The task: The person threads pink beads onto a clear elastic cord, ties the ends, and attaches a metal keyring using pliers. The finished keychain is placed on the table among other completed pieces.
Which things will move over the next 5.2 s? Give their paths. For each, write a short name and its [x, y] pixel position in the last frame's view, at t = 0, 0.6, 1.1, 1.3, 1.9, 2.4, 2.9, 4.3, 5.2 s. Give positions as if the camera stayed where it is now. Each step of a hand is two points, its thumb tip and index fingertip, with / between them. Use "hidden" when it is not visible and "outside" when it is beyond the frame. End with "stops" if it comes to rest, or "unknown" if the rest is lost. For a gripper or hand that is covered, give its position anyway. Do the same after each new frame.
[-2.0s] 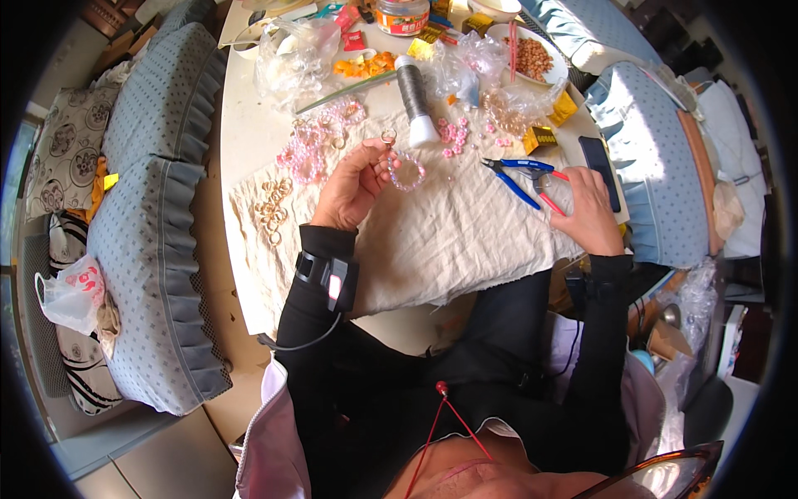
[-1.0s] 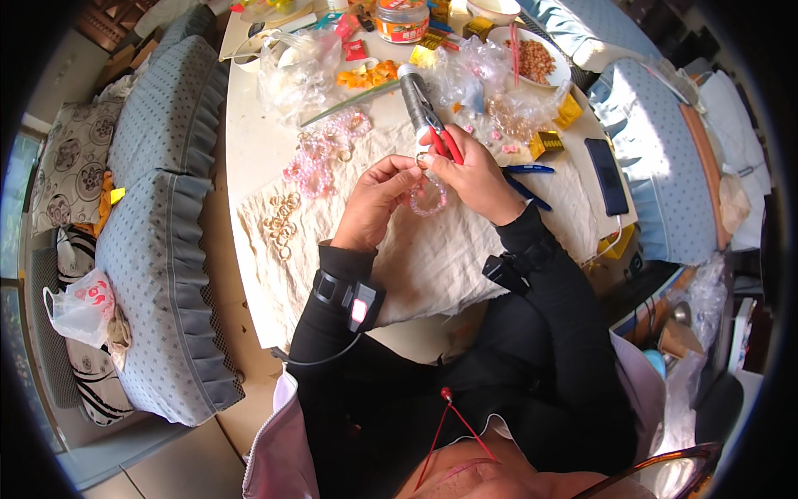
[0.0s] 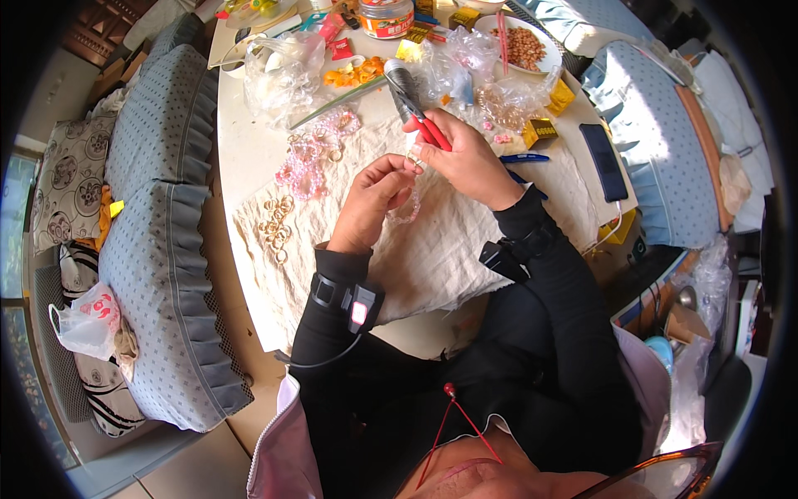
pink bead loop keychain with gold ring: [409, 200] [408, 199] [407, 195] [411, 192] [406, 204] [409, 203] [408, 202] [398, 186] [394, 183]
red-handled pliers: [423, 122] [422, 125] [428, 118] [434, 117] [413, 148] [420, 135] [417, 132] [443, 201] [432, 195]
left hand: [409, 173]/[415, 171] [403, 165]/[413, 168] [413, 166]/[414, 162] [414, 169]/[415, 166] [395, 163]/[408, 167] [407, 162]/[418, 169] [406, 163]/[416, 169] [387, 156]/[402, 156] [384, 152]/[400, 152]
right hand: [417, 145]/[413, 130] [413, 146]/[412, 126] [419, 143]/[417, 124] [419, 143]/[414, 130] [415, 162]/[407, 134] [413, 157]/[411, 136] [411, 149]/[414, 128] [441, 212]/[440, 222] [427, 204]/[428, 225]

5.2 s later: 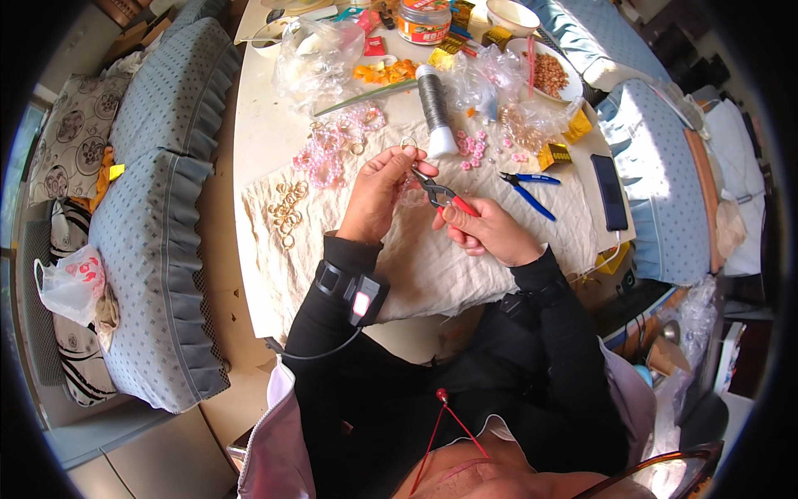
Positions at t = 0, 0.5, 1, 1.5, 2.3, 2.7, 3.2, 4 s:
pink bead loop keychain with gold ring: [413, 185] [412, 187] [416, 180] [418, 185] [420, 185] [415, 182] [423, 191] [441, 187]
red-handled pliers: [449, 201] [446, 203] [449, 209] [457, 213] [459, 214] [457, 214] [457, 218] [478, 214]
left hand: [408, 152]/[423, 155] [398, 151]/[412, 154] [386, 153]/[398, 152] [403, 153]/[422, 162] [416, 163]/[428, 148] [406, 156]/[419, 151] [407, 154]/[419, 164] [406, 187]/[427, 179]
right hand: [443, 208]/[439, 230] [440, 212]/[438, 232] [444, 222]/[441, 242] [453, 225]/[448, 245] [455, 226]/[448, 245] [452, 227]/[446, 245] [454, 231]/[450, 249] [480, 225]/[472, 246]

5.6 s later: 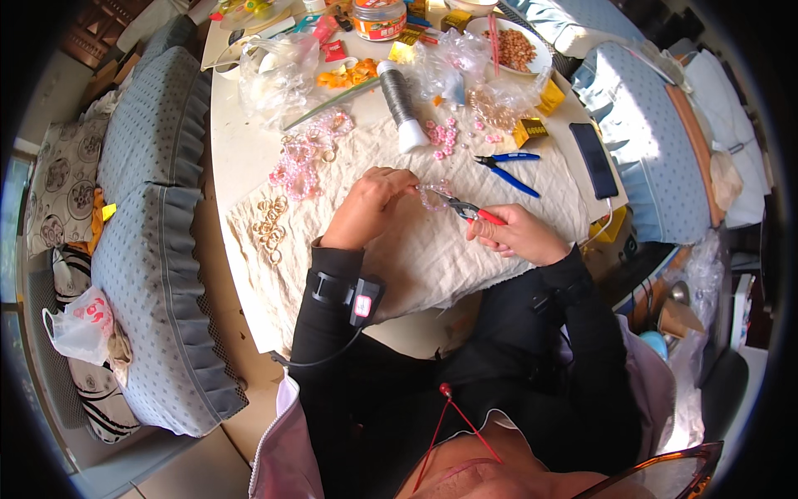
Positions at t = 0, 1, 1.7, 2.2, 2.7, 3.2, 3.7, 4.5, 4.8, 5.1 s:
pink bead loop keychain with gold ring: [433, 195] [438, 195] [414, 192] [406, 198] [407, 203] [408, 210] [411, 213] [411, 215] [410, 214] [413, 196]
red-handled pliers: [470, 211] [482, 212] [521, 169] [446, 185] [447, 192] [439, 199] [442, 203] [442, 204] [447, 202] [455, 183]
left hand: [391, 194]/[413, 182] [403, 192]/[417, 184] [404, 172]/[407, 174] [400, 171]/[403, 176] [399, 169]/[406, 177] [408, 175]/[411, 181] [412, 181]/[418, 182] [419, 180]/[419, 184] [415, 177]/[418, 179] [411, 174]/[415, 151]
right hand: [470, 225]/[469, 240] [475, 229]/[480, 235] [516, 191]/[531, 161] [457, 213]/[460, 173] [458, 216]/[460, 177] [458, 216]/[461, 182] [461, 220]/[467, 194] [463, 218]/[469, 196] [460, 213]/[467, 197] [461, 199]/[469, 178]

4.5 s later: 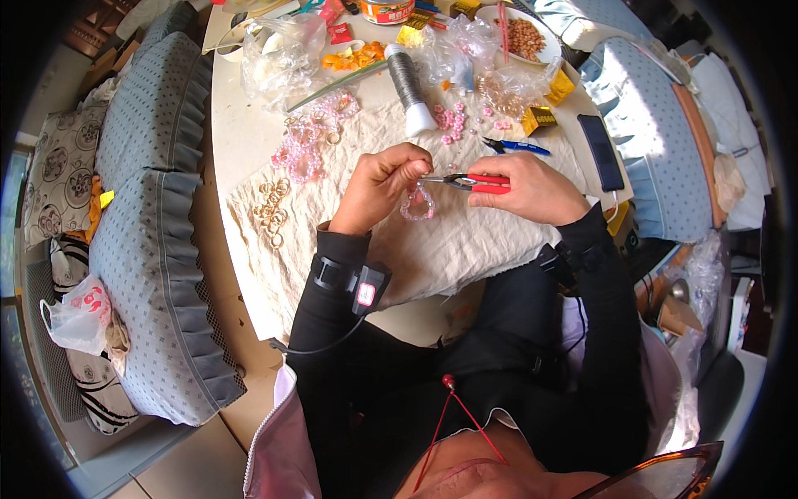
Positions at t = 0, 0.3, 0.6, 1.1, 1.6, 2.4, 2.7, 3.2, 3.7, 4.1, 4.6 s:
pink bead loop keychain with gold ring: [418, 200] [416, 198] [420, 181] [413, 169] [418, 168] [409, 172] [408, 171] [415, 178] [409, 177] stops
red-handled pliers: [470, 182] [471, 182] [480, 162] [561, 156] stops
blue-handled cutters: [511, 148] [511, 148] [511, 148] [511, 148] [509, 150] [523, 112] [461, 147] [444, 150] [439, 140] [447, 150] [455, 159]
left hand: [427, 164]/[426, 169] [422, 161]/[425, 164] [418, 158]/[423, 135] [405, 159]/[416, 135] [409, 166]/[414, 130] [405, 159]/[411, 141] [403, 162]/[411, 142] [416, 168]/[420, 149] [411, 159]/[412, 152] [395, 137]/[408, 148] [404, 145]/[412, 143]
right hand: [471, 204]/[477, 182] [468, 199]/[474, 183] [469, 185]/[477, 164] [543, 174]/[561, 140] [508, 167]/[517, 152] [500, 117]/[501, 113] [429, 170]/[434, 142] [426, 159]/[433, 151] [416, 148]/[429, 151] [430, 165]/[443, 140] [444, 175]/[448, 141]

